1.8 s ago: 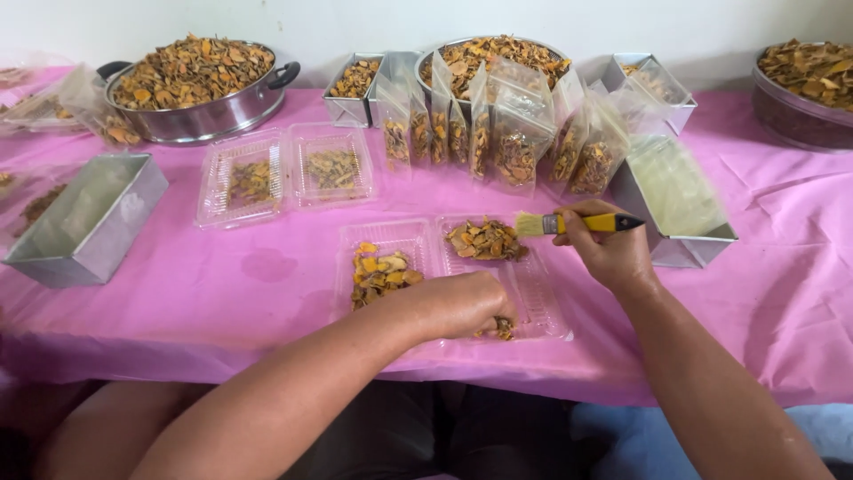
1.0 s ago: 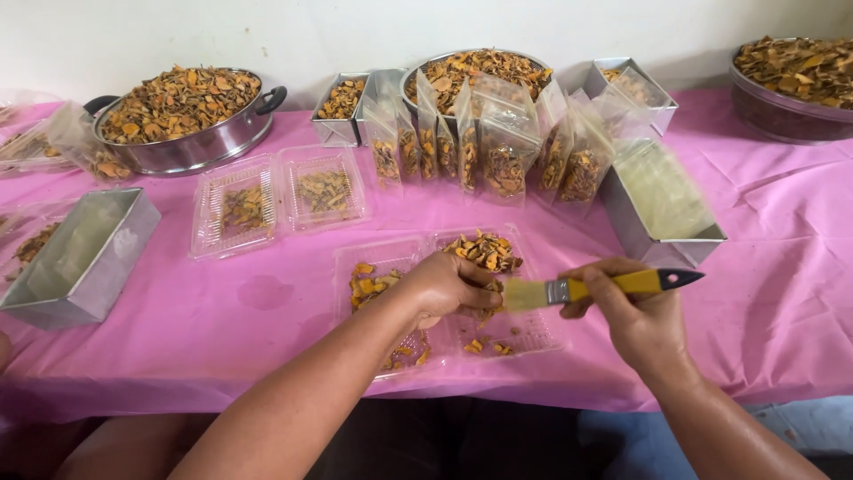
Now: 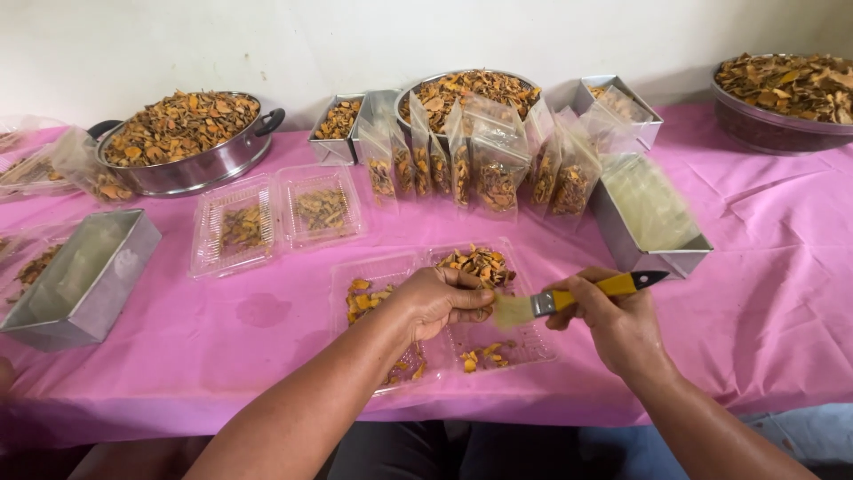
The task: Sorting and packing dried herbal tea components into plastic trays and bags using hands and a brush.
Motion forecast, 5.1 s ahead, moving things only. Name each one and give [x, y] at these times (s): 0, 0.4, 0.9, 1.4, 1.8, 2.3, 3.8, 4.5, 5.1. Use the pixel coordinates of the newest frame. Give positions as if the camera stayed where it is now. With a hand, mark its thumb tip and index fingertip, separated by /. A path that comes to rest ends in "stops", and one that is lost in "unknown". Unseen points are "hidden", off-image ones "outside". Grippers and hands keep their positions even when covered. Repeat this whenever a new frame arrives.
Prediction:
yellow-handled paintbrush: [578, 296] [589, 304] [594, 292] [601, 227] [593, 238] [588, 240] [583, 246] [574, 249] [577, 249]
pinch of dried herb pieces: [480, 307] [482, 287] [492, 308] [476, 268] hidden hidden hidden hidden hidden
left hand: [494, 297]/[482, 288] [488, 275]/[476, 271] [494, 308]/[487, 290] [477, 283]/[474, 266] [477, 255]/[483, 255] [478, 254]/[489, 253] [505, 284]/[509, 282] [510, 322]/[508, 323] [471, 357]/[489, 366]
right hand: [569, 279]/[555, 283] [578, 291]/[562, 286] [582, 273]/[565, 278] [585, 213]/[572, 217] [579, 227]/[572, 228] [574, 233]/[569, 233] [570, 238]/[563, 239] [560, 245]/[555, 246] [561, 241]/[556, 244]

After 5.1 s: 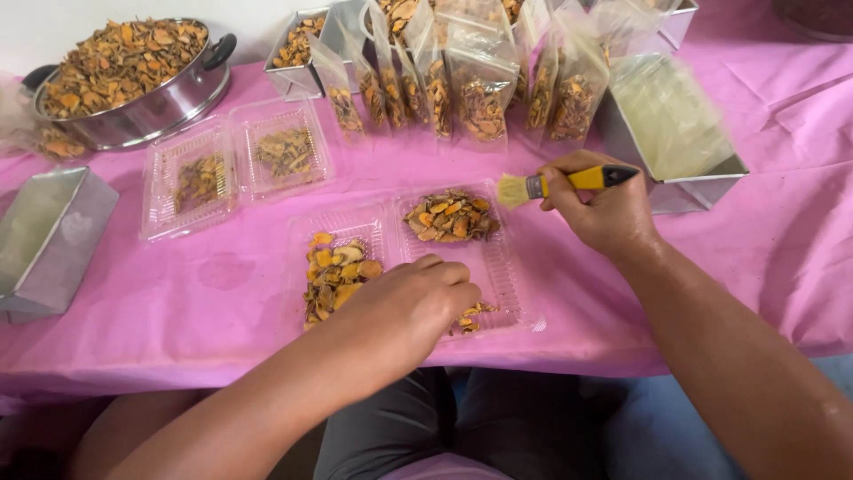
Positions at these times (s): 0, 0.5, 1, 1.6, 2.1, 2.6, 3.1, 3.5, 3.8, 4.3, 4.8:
yellow-handled paintbrush: [566, 181] [468, 282] [534, 207] [529, 189] [531, 188] [531, 186] [534, 185] [534, 186] [534, 182] [535, 181] [589, 191]
pinch of dried herb pieces: hidden hidden hidden hidden hidden hidden hidden hidden hidden [486, 322] [465, 284]
left hand: [434, 317]/[455, 326] [399, 377]/[395, 362] [404, 362]/[428, 352] [488, 323]/[498, 310] [498, 333]/[484, 322] [505, 326]/[487, 329] [494, 317]/[482, 311] [494, 320]/[482, 308] [501, 340]/[495, 329] [494, 333]/[484, 336] [478, 290]/[482, 276]
right hand: [548, 173]/[542, 177] [440, 277]/[449, 301] [506, 199]/[506, 208] [511, 176]/[508, 181] [512, 177]/[510, 180] [512, 175]/[508, 177] [515, 174]/[512, 177] [515, 173]/[512, 176] [517, 170]/[514, 174] [515, 169]/[512, 172] [574, 173]/[566, 177]

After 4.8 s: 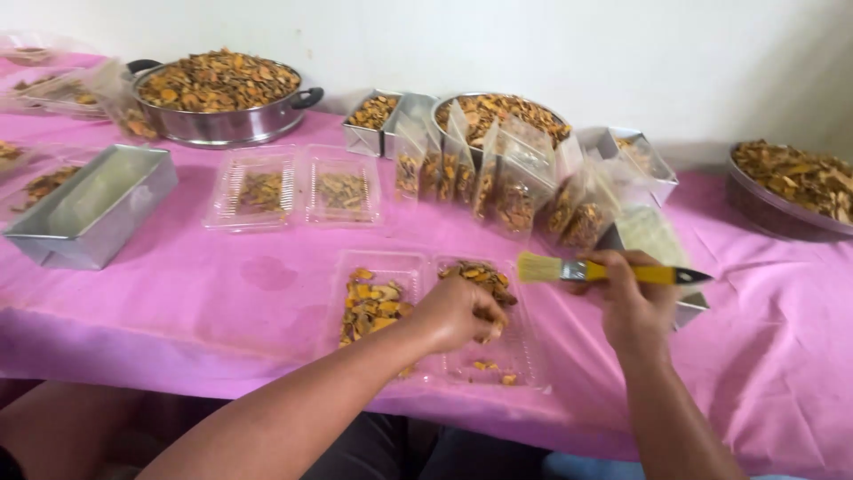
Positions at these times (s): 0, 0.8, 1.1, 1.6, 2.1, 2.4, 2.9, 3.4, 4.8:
yellow-handled paintbrush: [610, 272] [569, 300] [628, 295] [624, 298] [628, 297] [615, 304] [594, 310] [620, 305] [644, 300]
pinch of dried herb pieces: [490, 331] [473, 284] [462, 250] hidden hidden hidden hidden hidden hidden
left hand: [501, 337]/[506, 327] [474, 286]/[471, 274] [466, 251]/[468, 246] [450, 258]/[466, 264] [454, 256]/[456, 265] [502, 351]/[492, 361] [458, 368]/[466, 375] [490, 319]/[504, 318] [498, 367]/[485, 369]
right hand: [601, 256]/[594, 259] [549, 284]/[537, 286] [616, 271]/[599, 277] [609, 275]/[594, 281] [613, 275]/[602, 281] [599, 283]/[579, 284] [581, 294]/[569, 298] [610, 283]/[597, 290] [631, 274]/[616, 281]

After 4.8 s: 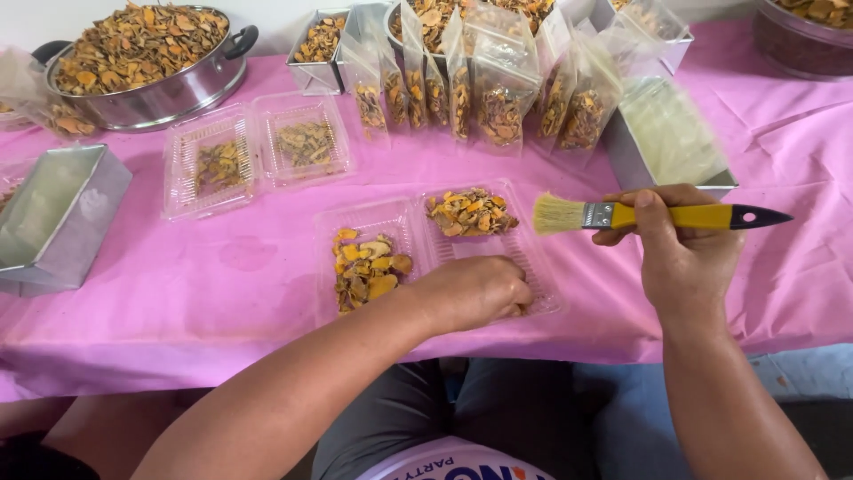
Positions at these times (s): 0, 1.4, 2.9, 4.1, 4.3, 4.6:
yellow-handled paintbrush: [660, 216] [629, 228] [419, 204] [456, 206] [457, 217] [545, 205]
clear clamshell tray of dried herb slices: [426, 260] [426, 260] [483, 255] [491, 242] stops
left hand: [504, 309]/[490, 314] [422, 184]/[434, 200] [492, 331]/[495, 329] [517, 303]/[527, 293] [516, 306]/[527, 290] [535, 313]/[544, 300]
right hand: [642, 189]/[625, 199] [615, 206]/[601, 215] [411, 220]/[397, 206] [442, 217]/[430, 213] [446, 229]/[432, 228] [533, 222]/[519, 202]

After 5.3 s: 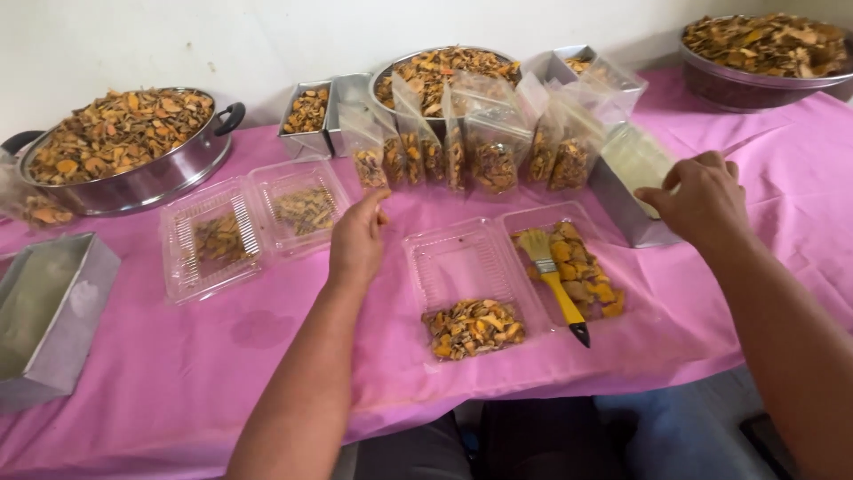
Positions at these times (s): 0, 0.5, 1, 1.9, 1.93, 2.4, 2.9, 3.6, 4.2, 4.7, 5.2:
clear zip bag: [640, 163] [613, 100] [671, 71] [642, 163] [645, 162] [736, 56] [426, 198] [413, 233] [421, 270] [415, 255] [412, 197]
left hand: [372, 223]/[389, 191] [423, 177]/[421, 146] [437, 217]/[414, 169] [388, 210]/[401, 174] [389, 209]/[400, 174] [413, 193]/[398, 166] [377, 204]/[405, 166] [355, 215]/[427, 141] [387, 254]/[462, 162] [420, 255]/[451, 156] [441, 261]/[407, 128]
right hand: [638, 192]/[667, 194] [659, 151]/[663, 154] [697, 111]/[711, 119] [667, 160]/[673, 152] [673, 157]/[680, 149] [788, 105]/[790, 105] [472, 202]/[475, 204] [394, 188]/[376, 164] [423, 234]/[435, 230] [408, 240]/[423, 247] [434, 232]/[418, 232]

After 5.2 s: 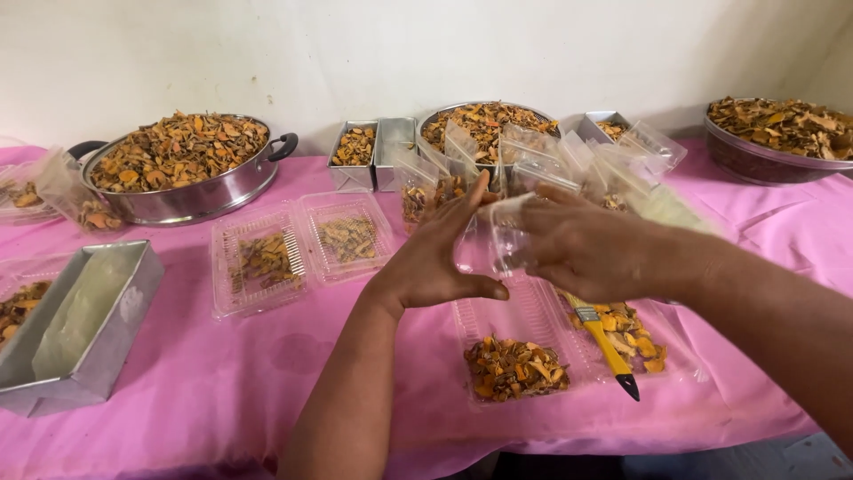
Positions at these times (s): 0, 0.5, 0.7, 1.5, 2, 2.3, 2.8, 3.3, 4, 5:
clear zip bag: [488, 240] [446, 269] [448, 274] [434, 283] [439, 276] [443, 272] [442, 272] [439, 267] [467, 273] [432, 224]
handful of dried herb slices: hidden hidden hidden hidden hidden [512, 340] [504, 334] [527, 322] [508, 277] [437, 246]
left hand: [512, 304]/[486, 177] [500, 332]/[513, 227] [512, 344]/[515, 220] [472, 320]/[495, 242] [483, 331]/[504, 236] [478, 322]/[504, 224] [477, 323]/[496, 227] [478, 324]/[494, 222] [509, 333]/[516, 221] [422, 213]/[387, 135]
right hand: [511, 276]/[489, 274] [517, 305]/[471, 300] [518, 311]/[466, 301] [556, 360]/[522, 319] [533, 367]/[504, 351] [520, 347]/[492, 328] [512, 356]/[498, 330] [530, 332]/[516, 301] [516, 276]/[519, 247] [528, 251]/[498, 227]

